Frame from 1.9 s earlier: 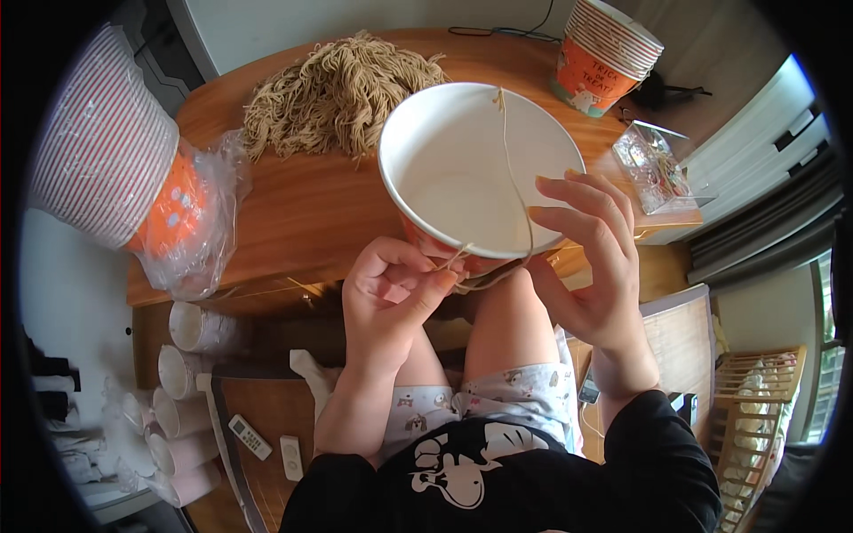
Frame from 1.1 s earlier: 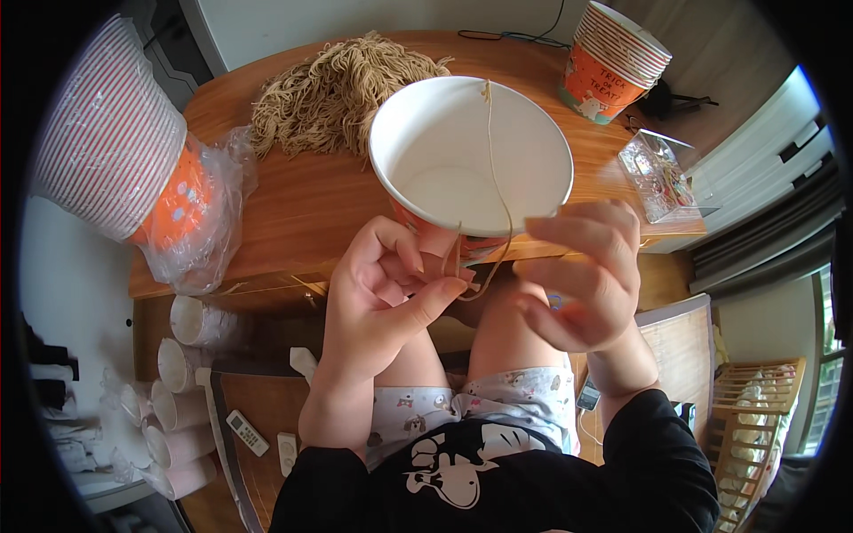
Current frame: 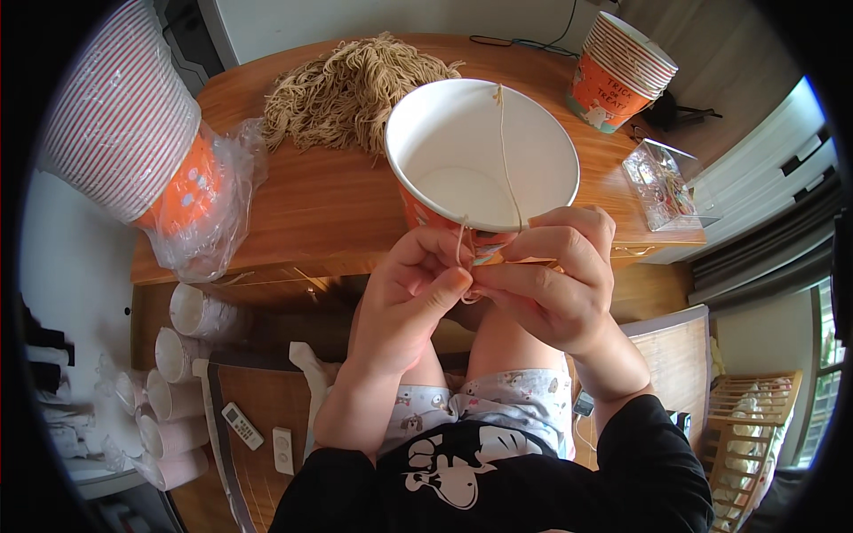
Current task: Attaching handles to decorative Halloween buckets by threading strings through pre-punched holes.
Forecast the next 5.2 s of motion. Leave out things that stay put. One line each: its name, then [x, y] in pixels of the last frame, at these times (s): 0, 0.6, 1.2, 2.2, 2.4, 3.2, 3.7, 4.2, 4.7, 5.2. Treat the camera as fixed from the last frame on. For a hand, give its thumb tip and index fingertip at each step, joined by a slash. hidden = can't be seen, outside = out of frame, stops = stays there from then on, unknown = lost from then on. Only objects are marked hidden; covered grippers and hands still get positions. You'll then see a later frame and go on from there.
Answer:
orange Halloween paper bucket: [480, 163] [484, 163] [464, 142] [473, 155] [477, 158] stops
tan twine string: [516, 211] [515, 197] [499, 113] [498, 149] [499, 167] [497, 173] [498, 175] [499, 180] [499, 182] [500, 195]
left hand: [447, 268]/[457, 255] [445, 252]/[450, 235] [446, 256]/[443, 239] [437, 258]/[439, 244] [446, 260]/[440, 240] [447, 256]/[440, 243] [448, 258]/[447, 244] [455, 261]/[451, 240] [456, 259]/[450, 241] [466, 255]/[472, 222]
right hand: [483, 284]/[482, 268] [479, 275]/[481, 258] [458, 255]/[446, 231] [470, 252]/[455, 230] [474, 254]/[466, 232] [473, 254]/[468, 227] [476, 255]/[470, 230] [482, 255]/[480, 233] [478, 259]/[476, 238] [476, 270]/[482, 249]

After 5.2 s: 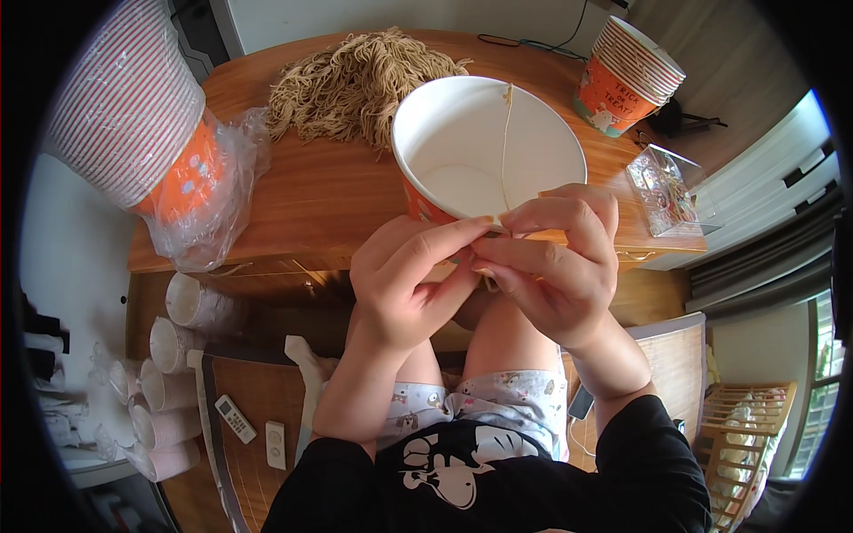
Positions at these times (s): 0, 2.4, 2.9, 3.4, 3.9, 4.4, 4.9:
orange Halloween paper bucket: [486, 157] [482, 155] [478, 159] [477, 156] [485, 158] [659, 48] [665, 32]
tan twine string: [505, 193] [522, 219] [537, 224] [481, 245] [481, 239] hidden hidden
left hand: [469, 252]/[477, 219] [477, 257]/[488, 246] [458, 223]/[451, 222] [457, 220]/[466, 218] [408, 261]/[413, 243] [86, 196]/[79, 176] unknown
right hand: [479, 269]/[487, 247] [503, 303]/[520, 287] [520, 303]/[548, 290] [559, 184]/[556, 175] [569, 208]/[589, 167] [672, 118]/[687, 106] [665, 48]/[663, 44]

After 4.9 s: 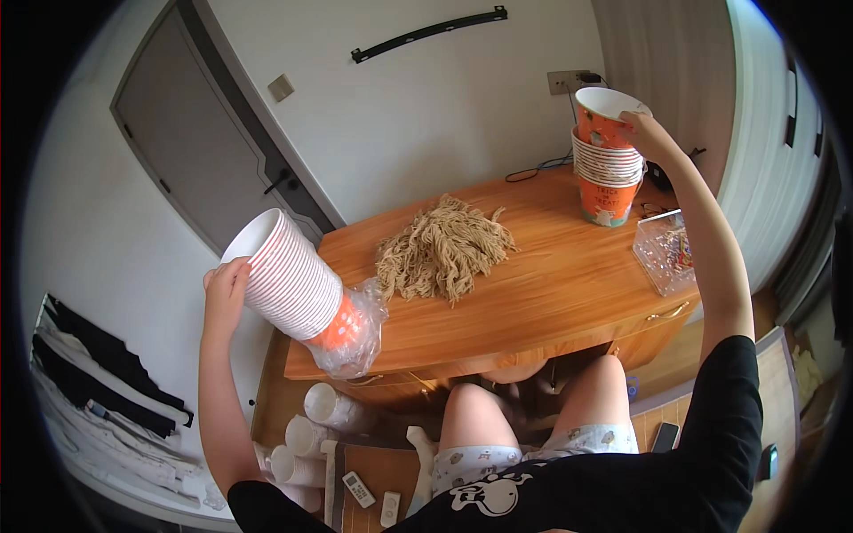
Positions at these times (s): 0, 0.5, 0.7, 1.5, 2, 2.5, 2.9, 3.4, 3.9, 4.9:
orange Halloween paper bucket: [606, 117] [602, 139] stops
orange Halloween paper bucket: [253, 243] [252, 246] [252, 246] [289, 305] [384, 349] [370, 370] [387, 355] [469, 390] [480, 346] [497, 449]
tan twine string: hidden hidden hidden hidden hidden [446, 230] [487, 253] hidden hidden hidden
left hand: [243, 269]/[247, 262] [249, 267]/[252, 267] [250, 266]/[250, 266] [286, 378]/[275, 376] [337, 376]/[329, 361] [324, 402]/[315, 389] [339, 394]/[335, 388] [395, 385]/[399, 375] [455, 392]/[430, 316] [536, 463]/[516, 364]
right hand: [615, 129]/[615, 122] [593, 150]/[614, 153] [592, 154]/[615, 158] [446, 237]/[445, 234] [444, 236]/[442, 232] [441, 222]/[444, 221] [487, 218]/[484, 233] [519, 349]/[505, 320] [533, 355]/[504, 335] [550, 386]/[510, 353]

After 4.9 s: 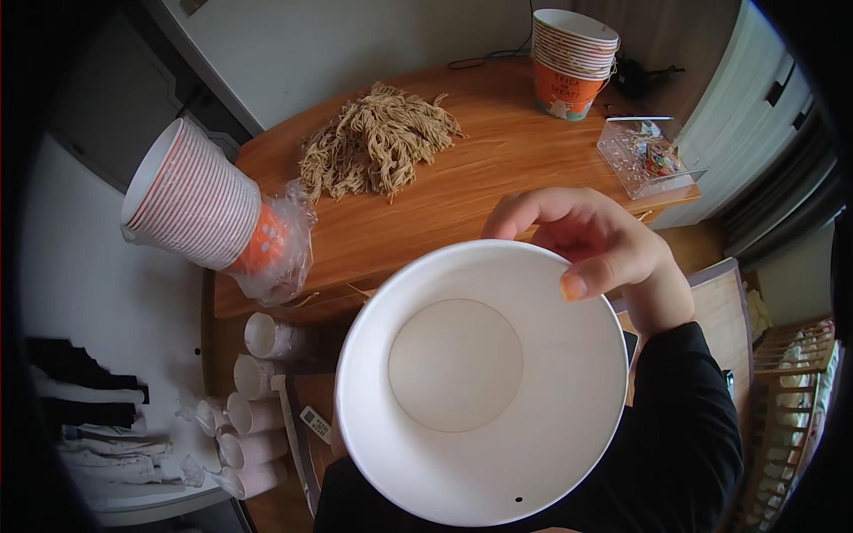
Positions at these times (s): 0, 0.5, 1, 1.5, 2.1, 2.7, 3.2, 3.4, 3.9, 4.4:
orange Halloween paper bucket: [480, 380] [499, 391] [501, 397] [507, 344] [549, 323] [595, 318] [565, 231] [518, 183] [487, 178] [516, 169]
left hand: [522, 388]/[487, 266] [485, 390]/[478, 278] [449, 440]/[444, 328] [463, 412]/[467, 298] [501, 392]/[514, 274] [564, 381]/[563, 275] [537, 300]/[490, 215] [504, 243]/[439, 182] [460, 233]/[441, 180] [513, 291]/[542, 295]
right hand: [558, 298]/[492, 251] [566, 317]/[520, 279] [553, 328]/[525, 301] [523, 272]/[525, 258] [564, 256]/[565, 248] [607, 263]/[607, 256] [661, 160]/[661, 155] [647, 148]/[645, 143] [658, 155]/[651, 144] [535, 337]/[527, 322]

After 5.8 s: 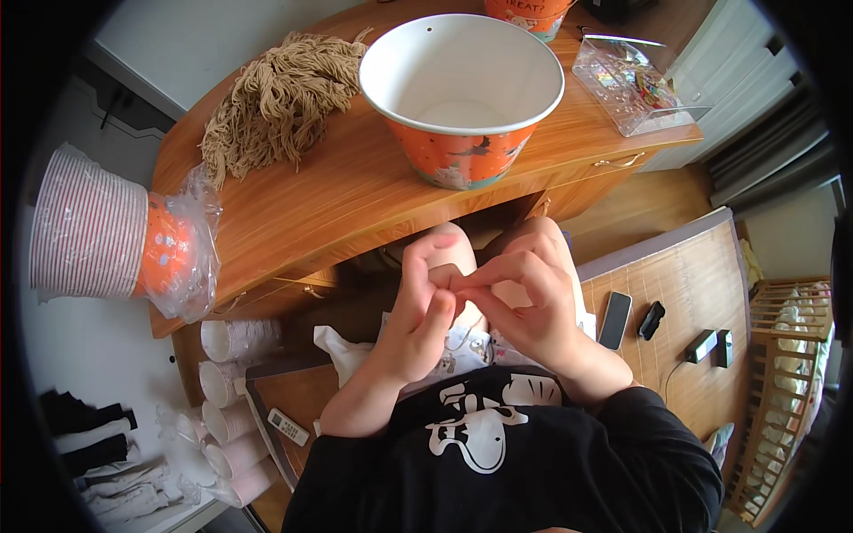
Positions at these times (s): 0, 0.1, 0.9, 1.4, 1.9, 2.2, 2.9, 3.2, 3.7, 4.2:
tan twine string: [473, 320] [476, 313] [467, 189] [468, 243] [452, 172] [450, 163] [463, 203] [486, 211] [470, 216] [469, 209]
left hand: [442, 306]/[459, 242] [461, 284]/[473, 275] [455, 198]/[453, 196] [442, 188]/[446, 191] [452, 180]/[446, 188] [450, 188]/[440, 182] [456, 196]/[465, 194] [462, 201]/[464, 199] [464, 207]/[455, 198] [460, 203]/[454, 190]
right hand: [472, 291]/[475, 273] [479, 280]/[481, 266] [521, 155]/[492, 99] [497, 171]/[469, 119] [477, 147]/[418, 111] [475, 124]/[422, 80] [464, 231]/[490, 206] [506, 244]/[527, 216] [482, 253]/[493, 229] [493, 215]/[513, 199]

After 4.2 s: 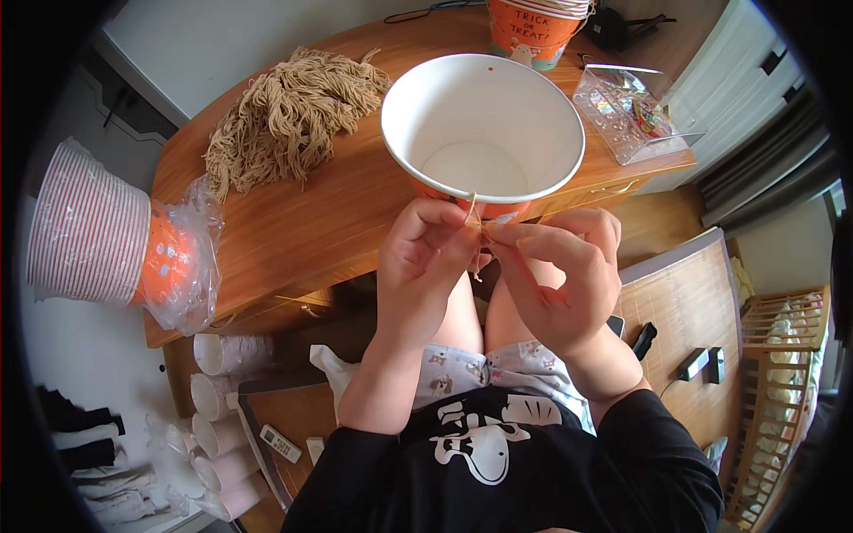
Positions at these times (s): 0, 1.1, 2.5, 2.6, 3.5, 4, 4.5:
tan twine string: [477, 240] [475, 216] [447, 212] [448, 212] [459, 215] [443, 233] [450, 230]
left hand: [468, 233]/[463, 220] [465, 235]/[470, 216] [453, 226]/[441, 213] [454, 228]/[443, 217] [454, 230]/[445, 218] [458, 230]/[450, 214] [455, 228]/[450, 221]
right hand: [500, 245]/[522, 233] [499, 238]/[500, 223] [468, 220]/[456, 201] [471, 221]/[456, 202] [489, 218]/[474, 208] [482, 220]/[473, 200] [483, 220]/[480, 212]

